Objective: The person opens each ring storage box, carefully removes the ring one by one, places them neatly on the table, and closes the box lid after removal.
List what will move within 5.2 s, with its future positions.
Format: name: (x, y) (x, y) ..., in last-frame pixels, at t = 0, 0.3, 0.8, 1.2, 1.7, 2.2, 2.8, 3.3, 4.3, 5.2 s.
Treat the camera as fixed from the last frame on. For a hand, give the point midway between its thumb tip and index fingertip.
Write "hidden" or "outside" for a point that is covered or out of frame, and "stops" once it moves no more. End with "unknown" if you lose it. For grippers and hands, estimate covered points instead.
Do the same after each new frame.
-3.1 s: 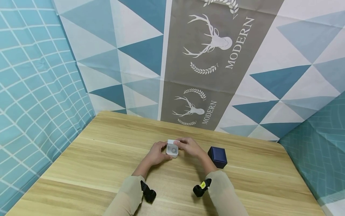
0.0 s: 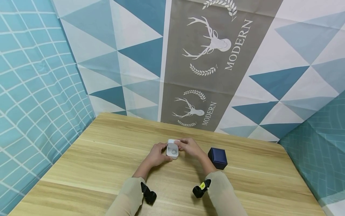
right hand: (172, 143) (172, 143) (172, 143) (172, 143) (172, 143) (172, 142) (172, 142) (173, 142) (177, 144) (178, 148)

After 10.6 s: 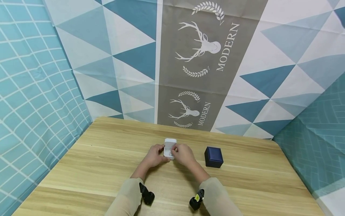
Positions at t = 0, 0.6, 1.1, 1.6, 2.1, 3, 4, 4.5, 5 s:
silver ring: (171, 154) (172, 154) (172, 155) (172, 156) (173, 156) (172, 159) (173, 161) stops
right hand: (169, 153) (169, 153) (171, 154) (171, 155) (171, 156) (171, 158) (172, 160) stops

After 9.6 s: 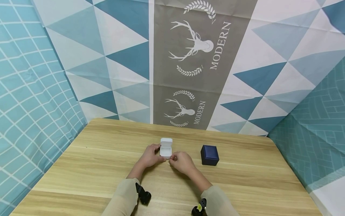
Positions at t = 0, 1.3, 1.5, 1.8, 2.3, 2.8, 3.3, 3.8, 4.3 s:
right hand: (167, 163) (169, 159) (170, 158) (170, 156) (170, 153) (169, 151) (169, 149) (169, 147) (168, 146)

